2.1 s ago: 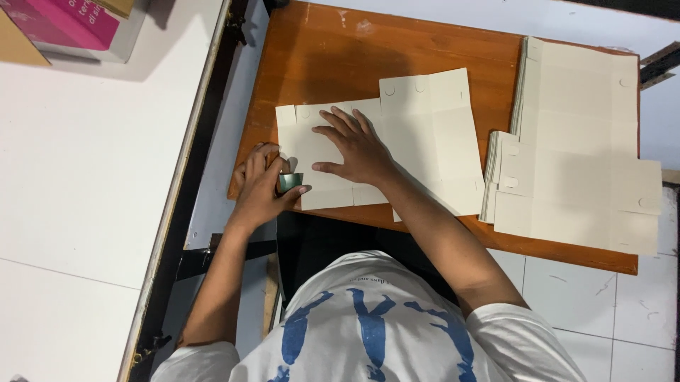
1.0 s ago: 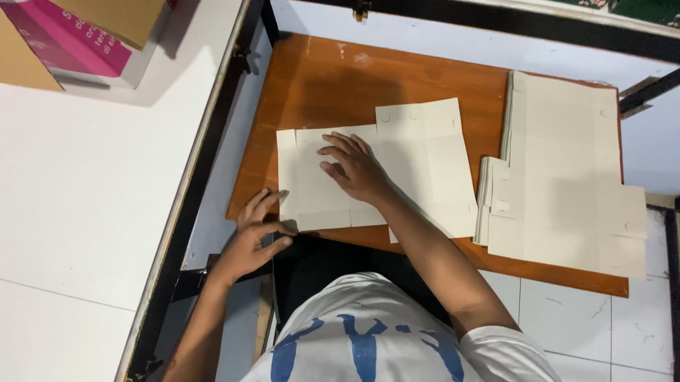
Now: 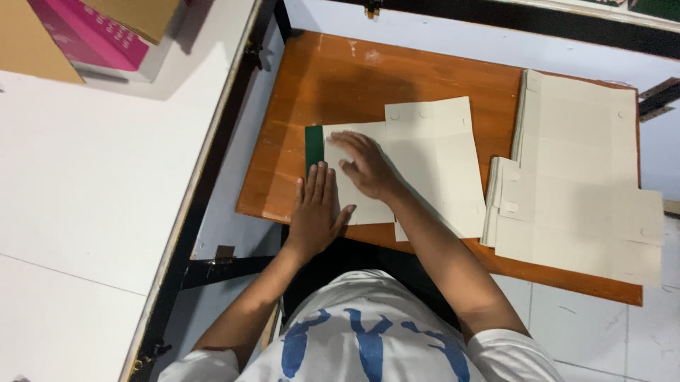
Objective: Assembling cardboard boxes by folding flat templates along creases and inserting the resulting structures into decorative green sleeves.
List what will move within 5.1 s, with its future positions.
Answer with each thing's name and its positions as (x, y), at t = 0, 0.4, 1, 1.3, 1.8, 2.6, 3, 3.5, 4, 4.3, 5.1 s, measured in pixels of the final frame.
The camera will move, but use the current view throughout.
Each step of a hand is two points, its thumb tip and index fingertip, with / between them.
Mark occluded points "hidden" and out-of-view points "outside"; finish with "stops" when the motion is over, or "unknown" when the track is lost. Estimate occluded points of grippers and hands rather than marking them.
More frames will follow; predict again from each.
green and cream cardboard box template: (393, 172) (395, 173) (395, 173) (395, 173) (395, 173) (392, 170) (407, 167) (412, 170) (414, 172) (414, 171) (391, 154)
left hand: (353, 205)/(329, 173) (311, 170)/(309, 153) (305, 165)/(309, 149) (305, 169)/(308, 156) (308, 214)/(312, 203) (304, 172)/(304, 170) (382, 184)/(384, 165) (383, 178)/(361, 147) (378, 209)/(363, 179) (382, 248)/(369, 213) (320, 179)/(321, 180)
right hand: (339, 169)/(329, 142) (314, 193)/(316, 148) (311, 208)/(317, 146) unknown

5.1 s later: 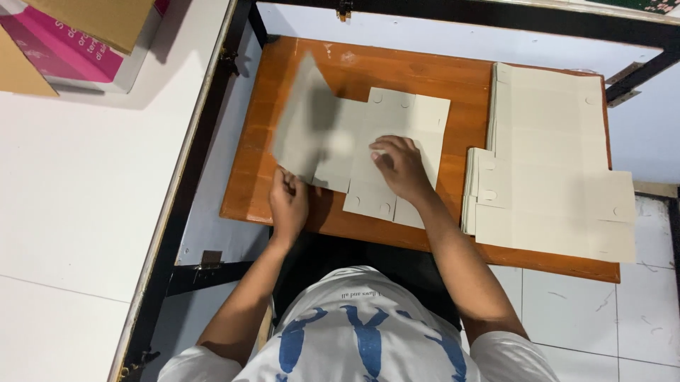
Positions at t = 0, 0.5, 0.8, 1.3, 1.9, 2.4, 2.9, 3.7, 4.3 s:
green and cream cardboard box template: (368, 151) (389, 158) (400, 160) (397, 160) (397, 161) (394, 164) (393, 164) (397, 155) (379, 133)
left hand: (300, 179)/(301, 180) (355, 182)/(356, 165) (363, 178)/(368, 171) (371, 157)/(361, 129) (358, 137)/(359, 133) (349, 192)/(345, 180) (362, 213)/(339, 197) (363, 200)/(360, 167) (328, 161)/(336, 169)
right hand: (376, 151)/(374, 144) (402, 150)/(394, 136) (482, 137)/(471, 119) (375, 186)/(389, 151) (374, 185)/(390, 150) (373, 186)/(388, 152) (392, 179)/(415, 151) (418, 166)/(446, 149) (418, 173)/(421, 155)

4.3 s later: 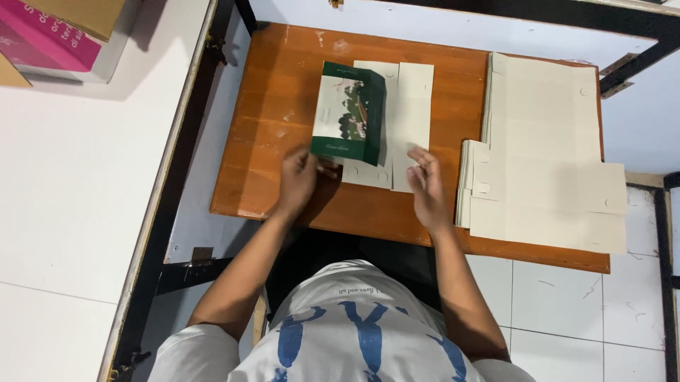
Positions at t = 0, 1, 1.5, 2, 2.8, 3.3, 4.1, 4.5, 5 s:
green and cream cardboard box template: (374, 125) (342, 121) (350, 131) (340, 146) (351, 143) (369, 145) (370, 147) (365, 149) (363, 149)
left hand: (322, 154)/(330, 162) (277, 138)/(275, 138) (311, 157)/(306, 150) (310, 204)/(316, 170) (360, 168)/(361, 166) (371, 172)/(375, 171) (365, 171)/(370, 172) (372, 190)/(374, 182) (361, 195)/(365, 186)
right hand: (414, 167)/(417, 147) (368, 190)/(370, 163) (363, 194)/(360, 185) (363, 199)/(361, 189) (366, 188)/(364, 195) (374, 180)/(375, 190) (373, 184)/(372, 196) (377, 182)/(375, 187) (372, 185)/(381, 178)

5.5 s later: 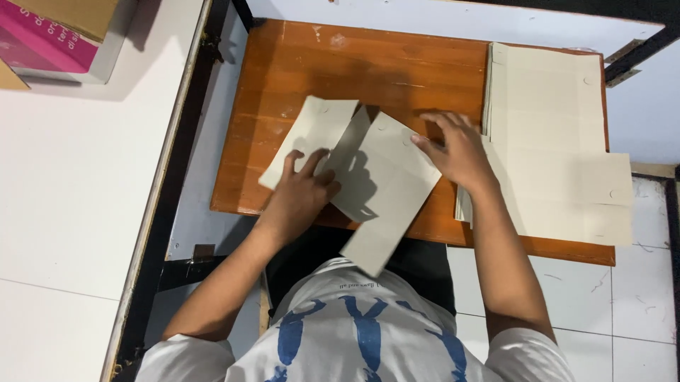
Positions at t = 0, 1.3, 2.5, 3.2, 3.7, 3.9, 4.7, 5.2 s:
green and cream cardboard box template: (359, 175) (315, 183) (330, 170) (332, 182) (335, 183) (333, 184) (340, 182) (336, 188)
left hand: (312, 197)/(329, 190) (350, 155)/(350, 145) (362, 192)/(364, 186) (368, 189)/(369, 186) (369, 187)/(374, 180) (375, 188)/(376, 183) (289, 198)/(282, 181) (292, 210)/(287, 200)
right hand: (410, 137)/(416, 117) (379, 186)/(385, 166) (369, 176)/(376, 188) (375, 176)/(376, 184) (382, 181)/(381, 183) (379, 183)/(377, 186) (393, 237)/(401, 212) (382, 243)/(387, 227)

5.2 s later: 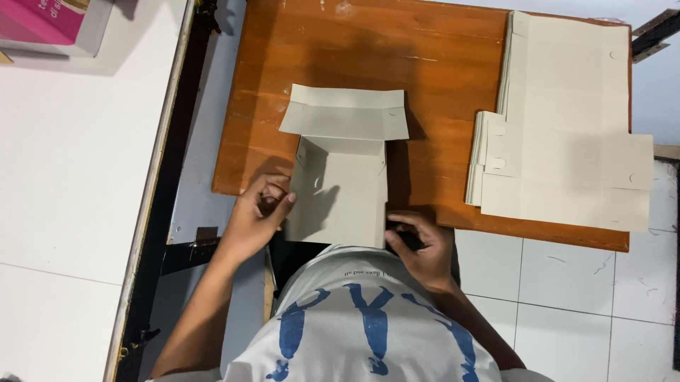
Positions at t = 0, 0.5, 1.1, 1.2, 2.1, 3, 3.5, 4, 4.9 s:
green and cream cardboard box template: (341, 173) (340, 170) (340, 149) (341, 146) (332, 123) (338, 138) (333, 142) (332, 142) (333, 150)
left hand: (296, 196)/(290, 186) (294, 206)/(293, 178) (325, 226)/(324, 175) (326, 215)/(323, 168) (316, 184)/(319, 160) (313, 180)/(317, 174) (345, 183)/(343, 193) (359, 183)/(353, 195) (370, 201)/(362, 209)
right hand: (388, 230)/(394, 213) (376, 239)/(381, 215) (390, 174)/(402, 184) (389, 164)/(402, 175) (382, 143)/(383, 118) (373, 173)/(382, 139) (377, 185)/(374, 182) (368, 184)/(371, 190) (377, 180)/(379, 187)

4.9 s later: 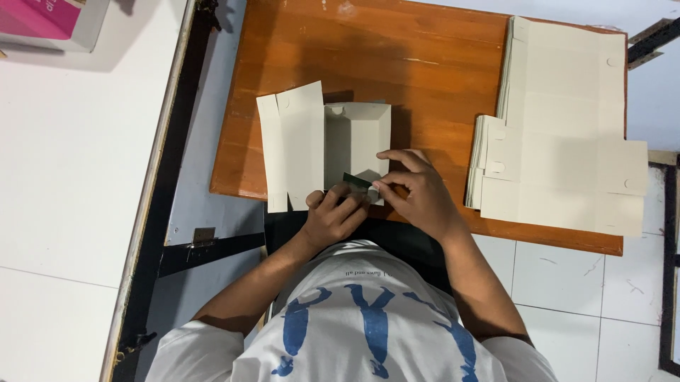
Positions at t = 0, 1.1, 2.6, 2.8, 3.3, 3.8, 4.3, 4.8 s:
green and cream cardboard box template: (335, 151) (336, 151) (350, 150) (348, 149) (354, 151) (356, 157) (360, 172) (360, 171)
left hand: (371, 202)/(363, 210) (374, 199)/(363, 215) (377, 189)/(372, 198) (375, 191)/(375, 196) (373, 150)/(368, 134) (354, 110)/(357, 108) (389, 118)/(385, 127) (395, 105)/(388, 121)
right hand: (378, 181)/(380, 188) (385, 183)/(386, 186) (386, 198)/(392, 195) (384, 196)/(391, 197) (394, 131)/(394, 102) (399, 125)/(397, 123) (400, 128)/(397, 127) (402, 131)/(401, 126)

